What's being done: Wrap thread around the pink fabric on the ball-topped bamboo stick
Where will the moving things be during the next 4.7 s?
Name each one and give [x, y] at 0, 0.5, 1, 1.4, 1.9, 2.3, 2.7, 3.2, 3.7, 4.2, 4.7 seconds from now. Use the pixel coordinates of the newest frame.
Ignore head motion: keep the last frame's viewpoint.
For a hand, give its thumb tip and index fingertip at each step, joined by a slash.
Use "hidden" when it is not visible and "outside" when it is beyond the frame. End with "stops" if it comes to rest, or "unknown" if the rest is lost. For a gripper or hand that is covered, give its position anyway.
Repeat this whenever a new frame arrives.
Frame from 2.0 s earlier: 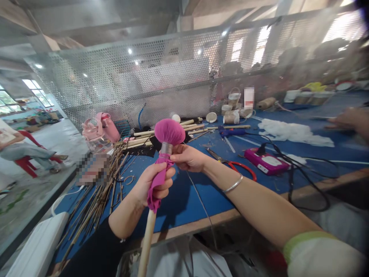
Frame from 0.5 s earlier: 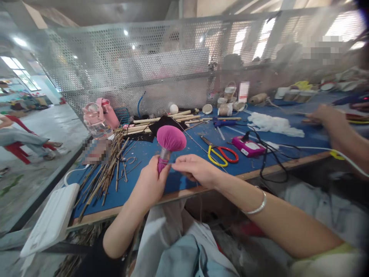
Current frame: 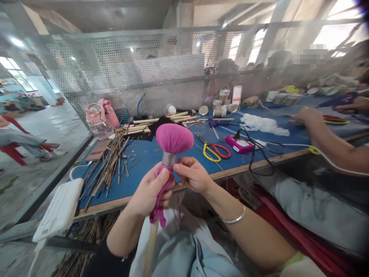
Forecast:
bamboo stick with pink fabric-covered ball top: [165, 175] [165, 172] [158, 174] [161, 180] [161, 172] [157, 172] [159, 177] [163, 178] [160, 172] stops
thin gray thread: [175, 166] [172, 164] [168, 167] [170, 169] [168, 166] [168, 168] [169, 169] [172, 169] [169, 167] stops
left hand: [170, 168]/[169, 176] [176, 174]/[172, 173] [163, 168]/[162, 176] [161, 169]/[164, 182] [165, 169]/[167, 170] [158, 167]/[161, 176] [157, 166]/[161, 179] [162, 165]/[171, 183] [164, 171]/[161, 165] stops
right hand: [174, 164]/[184, 174] [169, 166]/[171, 165] [168, 168]/[172, 173] [169, 168]/[174, 171] [165, 165]/[167, 166] [168, 168]/[173, 176] [170, 167]/[178, 177] [172, 167]/[168, 166] [167, 167]/[169, 171] [170, 167]/[168, 169] [168, 168]/[168, 172]

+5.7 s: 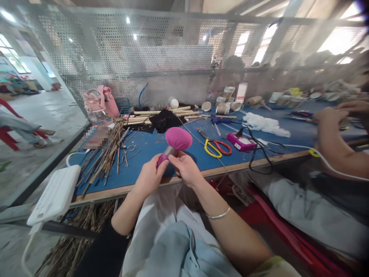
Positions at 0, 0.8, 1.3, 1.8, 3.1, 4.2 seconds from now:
bamboo stick with pink fabric-covered ball top: [161, 162] [160, 172] [168, 182] [167, 181] [168, 181] [158, 171]
thin gray thread: [168, 156] [169, 165] [180, 194] [177, 196] [174, 203] [166, 170]
left hand: [166, 160]/[166, 156] [159, 164]/[167, 177] [171, 183]/[167, 182] [176, 183]/[169, 184] [168, 186]/[165, 184] [168, 169]/[166, 175]
right hand: [168, 156]/[171, 159] [168, 168]/[172, 171] unknown

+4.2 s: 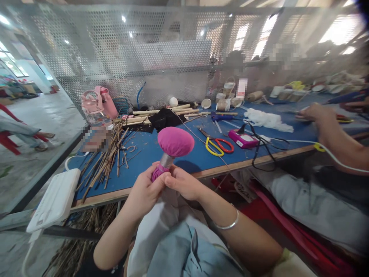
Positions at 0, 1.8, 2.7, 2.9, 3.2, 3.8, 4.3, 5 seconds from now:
bamboo stick with pink fabric-covered ball top: [159, 173] [154, 171] [165, 183] [164, 173] [162, 175] [164, 187] [166, 172] [161, 175]
thin gray thread: [167, 172] [168, 161] [173, 172] [170, 164] [170, 165] [174, 175] [173, 166] [176, 171]
left hand: [169, 171]/[167, 177] [162, 165]/[161, 174] [160, 170]/[167, 192] [171, 172]/[169, 170] [168, 174]/[166, 169] [161, 178]/[169, 192] [175, 176]/[172, 173] [168, 177]/[167, 175]
right hand: [165, 179]/[155, 174] [171, 159]/[182, 174] [173, 170]/[169, 173] [168, 164]/[168, 166] [169, 164]/[172, 171] [175, 173]/[179, 179] [172, 167]/[172, 169] [179, 171]/[189, 183]

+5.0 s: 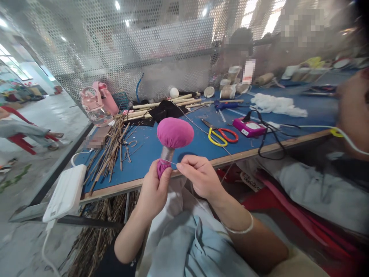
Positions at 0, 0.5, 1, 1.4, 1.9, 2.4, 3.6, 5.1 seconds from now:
bamboo stick with pink fabric-covered ball top: [162, 168] [166, 180] [163, 179] [161, 179] [169, 183] hidden [163, 167] [158, 173]
thin gray thread: [175, 164] [175, 169] [171, 162] [171, 172] [177, 174] [172, 166] [169, 162] [165, 168]
left hand: [168, 169]/[168, 168] [164, 167]/[176, 184] unknown
right hand: [178, 163]/[189, 175] [175, 169]/[170, 165] [169, 161]/[169, 163] [172, 173]/[175, 179] [177, 174]/[171, 172] [171, 165]/[172, 168] [169, 161]/[168, 158] [164, 169]/[166, 166]

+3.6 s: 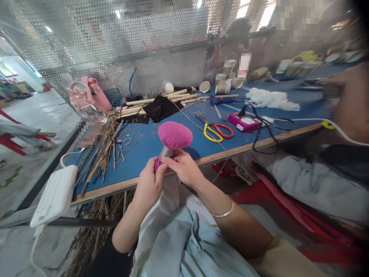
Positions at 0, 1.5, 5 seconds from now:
bamboo stick with pink fabric-covered ball top: [159, 165] [153, 171] [137, 152]
thin gray thread: [164, 159] [160, 166] [160, 163]
left hand: [164, 163]/[164, 161] [156, 166]/[159, 176] [132, 137]/[143, 145]
right hand: [164, 158]/[164, 155] [159, 167]/[161, 164] [168, 39]/[177, 32]

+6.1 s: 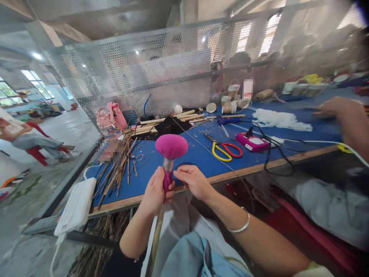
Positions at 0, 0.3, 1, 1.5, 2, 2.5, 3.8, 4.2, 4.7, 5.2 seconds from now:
bamboo stick with pink fabric-covered ball top: [167, 180] [168, 182] [160, 142] [163, 147] [167, 152] [164, 141] [163, 146] [167, 144] [171, 147] [167, 148]
thin gray thread: [174, 172] [174, 173] [190, 162] [186, 163] [190, 168] [195, 159] [194, 163] [192, 160] [194, 163] [196, 164]
left hand: [162, 165]/[171, 183] [164, 165]/[169, 191] [164, 130]/[166, 138] [164, 137]/[168, 145] [172, 147]/[173, 155] [171, 137]/[168, 144] [172, 143]/[167, 145] [177, 143]/[170, 147] [179, 146]/[176, 150] [173, 148]/[170, 149]
right hand: [173, 172]/[181, 182] [174, 173]/[175, 170] [167, 138]/[166, 139] [218, 144]/[214, 142] [180, 159]/[173, 149] [173, 135]/[184, 141] [172, 138]/[182, 145] [172, 136]/[182, 143] [173, 139]/[179, 144] [171, 138]/[175, 145]

